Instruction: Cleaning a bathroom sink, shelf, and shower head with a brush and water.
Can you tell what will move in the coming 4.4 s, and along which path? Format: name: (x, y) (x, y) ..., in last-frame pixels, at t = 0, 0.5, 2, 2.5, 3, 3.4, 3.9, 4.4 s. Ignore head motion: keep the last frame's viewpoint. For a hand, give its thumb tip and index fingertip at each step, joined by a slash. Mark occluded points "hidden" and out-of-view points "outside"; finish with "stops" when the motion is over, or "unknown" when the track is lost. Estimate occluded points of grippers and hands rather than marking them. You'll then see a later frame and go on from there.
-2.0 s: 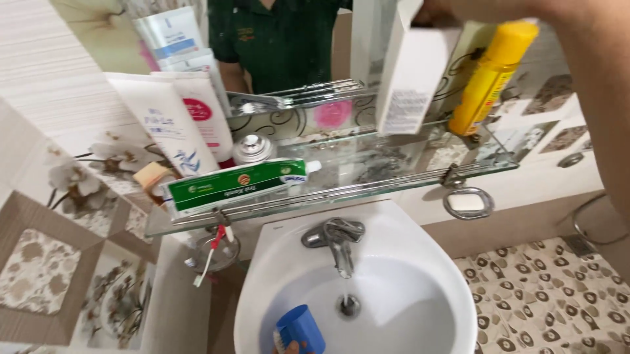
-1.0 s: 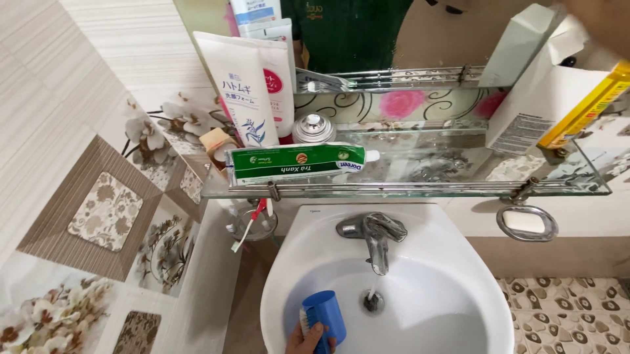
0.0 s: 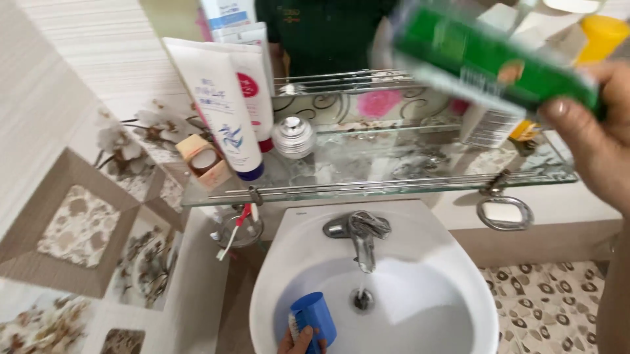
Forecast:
green and white toothpaste tube: (497, 67) (489, 153) (470, 166) stops
round silver jar: (293, 137) (293, 137) (431, 117) (435, 122) (439, 127) stops
white tube with blue cap: (219, 108) (219, 108) (219, 108) (219, 108) (217, 109) (267, 67) (419, 73) (394, 121)
blue plastic mug: (314, 317) (313, 319) hidden (331, 298) (360, 279) (358, 283) (360, 287) (356, 283)
blue scrub brush: (298, 327) (295, 328) hidden (348, 318) (365, 306) (360, 312) (361, 314) (361, 309)
left hand: (310, 322)/(311, 324) (306, 321)/(300, 318) unknown
right hand: (548, 103)/(552, 89) (535, 171)/(526, 154) (420, 128)/(436, 96) (366, 130)/(377, 103) (207, 104)/(225, 75) (273, 32)/(273, 33) (425, 54)/(432, 57) (314, 61)/(339, 16)

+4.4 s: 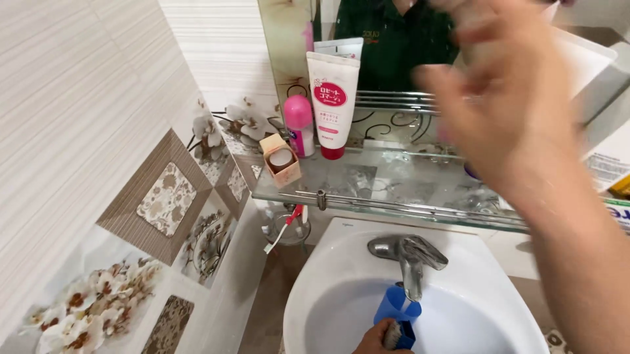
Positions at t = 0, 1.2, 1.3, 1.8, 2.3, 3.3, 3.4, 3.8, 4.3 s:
white tube with red cap: (332, 103) (463, 115) (462, 127) stops
pink roll-on deodorant: (299, 125) (299, 125) (299, 125) (295, 124) (480, 266) (466, 256) stops
small peach box with jar inside: (281, 160) (281, 160) (281, 160) (281, 160) (281, 160) (281, 160) (281, 160) (269, 157) (472, 330)
blue scrub brush: (399, 334) (403, 342) (403, 340) (392, 341) (391, 349) (394, 350) (393, 347) (391, 343) (391, 352)
left hand: (408, 349)/(400, 320) (408, 345)/(403, 324) (405, 338)/(401, 319) outside/(397, 327) outside/(398, 335) outside/(398, 337) outside/(399, 338) outside/(399, 332) outside/(400, 339)
right hand: (432, 79)/(472, 39) (477, 77)/(483, 41) (406, 95)/(407, 62) (283, 125)/(300, 96) (475, 276)/(479, 216) (436, 290)/(440, 257) (383, 259)/(388, 217) (269, 172)/(268, 132) (459, 343)/(463, 298)

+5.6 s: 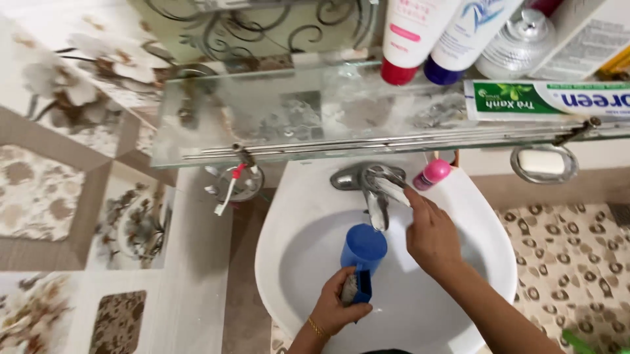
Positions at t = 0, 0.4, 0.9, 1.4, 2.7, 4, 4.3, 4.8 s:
blue plastic mug: (363, 248) (337, 240) (276, 238) (247, 252) (307, 195) (169, 230) (153, 239) (115, 250)
blue scrub brush: (357, 288) (339, 293) (325, 290) (413, 117) (395, 171) (359, 166) (253, 175) (209, 179)
left hand: (368, 308)/(361, 273) (353, 314)/(340, 268) (315, 313)/(306, 255) (214, 298)/(220, 292) (277, 232)/(233, 239) (140, 274)/(90, 293) (123, 278)/(72, 297) (83, 290)/(35, 309)
right hand: (417, 225)/(410, 191) (356, 327)/(354, 280) (330, 324)/(331, 263) (432, 148)/(443, 66) (418, 195)/(392, 173) (374, 180)/(332, 161) (292, 180)/(246, 168) (241, 189)/(195, 180)

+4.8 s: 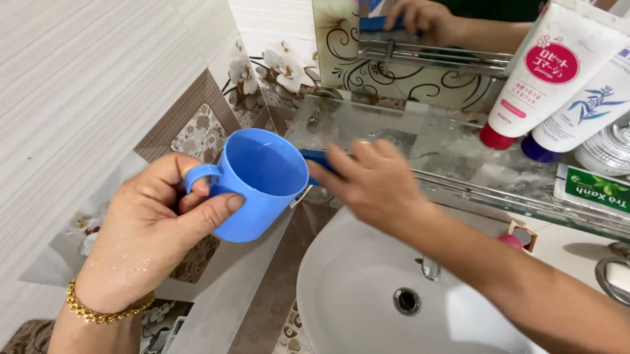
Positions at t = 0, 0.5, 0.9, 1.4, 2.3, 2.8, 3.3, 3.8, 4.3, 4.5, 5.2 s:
blue plastic mug: (256, 184) (249, 172) (319, 164) (360, 148) (331, 141) (294, 117) (271, 119) (315, 120) (347, 114) (366, 117) (257, 105)
blue scrub brush: (319, 165) (312, 159) (489, 169) (499, 175) (417, 109) (361, 104) (405, 127) (381, 123) (407, 119) (390, 115) (332, 103)
left hand: (231, 200)/(205, 199) (225, 194)/(199, 192) (291, 180)/(267, 170) (344, 158)/(325, 144) (314, 148)/(300, 136) (287, 125)/(269, 116) (263, 124)/(246, 117) (304, 124)/(288, 110) (342, 119)/(318, 106) (364, 120)/(338, 104) (257, 108)/(234, 100)
right hand: (337, 181)/(310, 162) (335, 183)/(309, 154) (490, 187)/(486, 142) (496, 198)/(475, 158) (410, 133)/(419, 101) (365, 127)/(365, 97) (408, 149)/(397, 116) (395, 143)/(383, 110) (410, 147)/(398, 110) (414, 146)/(405, 120) (344, 127)/(331, 94)

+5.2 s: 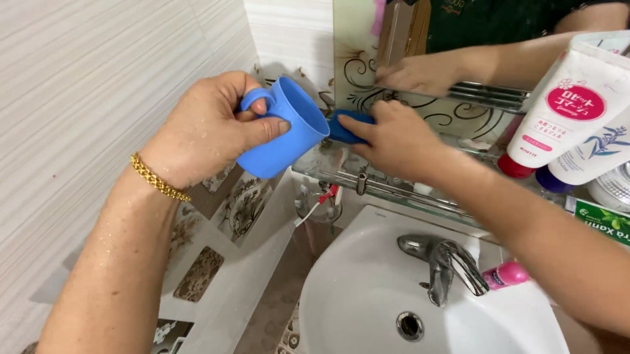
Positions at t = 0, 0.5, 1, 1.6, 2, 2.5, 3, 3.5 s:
blue plastic mug: (282, 128) (292, 124) (284, 112) (278, 121) (274, 136) (277, 139) (264, 147) (237, 150)
blue scrub brush: (348, 127) (335, 106) (330, 103) (331, 155) (323, 162) (338, 151) (294, 172) (306, 185)
left hand: (282, 131)/(260, 122) (293, 126)/(269, 116) (288, 112)/(265, 103) (277, 127)/(253, 116) (271, 144)/(248, 135) (272, 146)/(247, 137) (261, 154)/(238, 148) (234, 156)/(212, 151)
right hand: (360, 150)/(348, 118) (334, 135)/(340, 123) (331, 136)/(329, 109) (340, 170)/(320, 145) (330, 171)/(320, 159) (344, 161)/(331, 146) (312, 172)/(308, 159) (330, 208)/(304, 183)

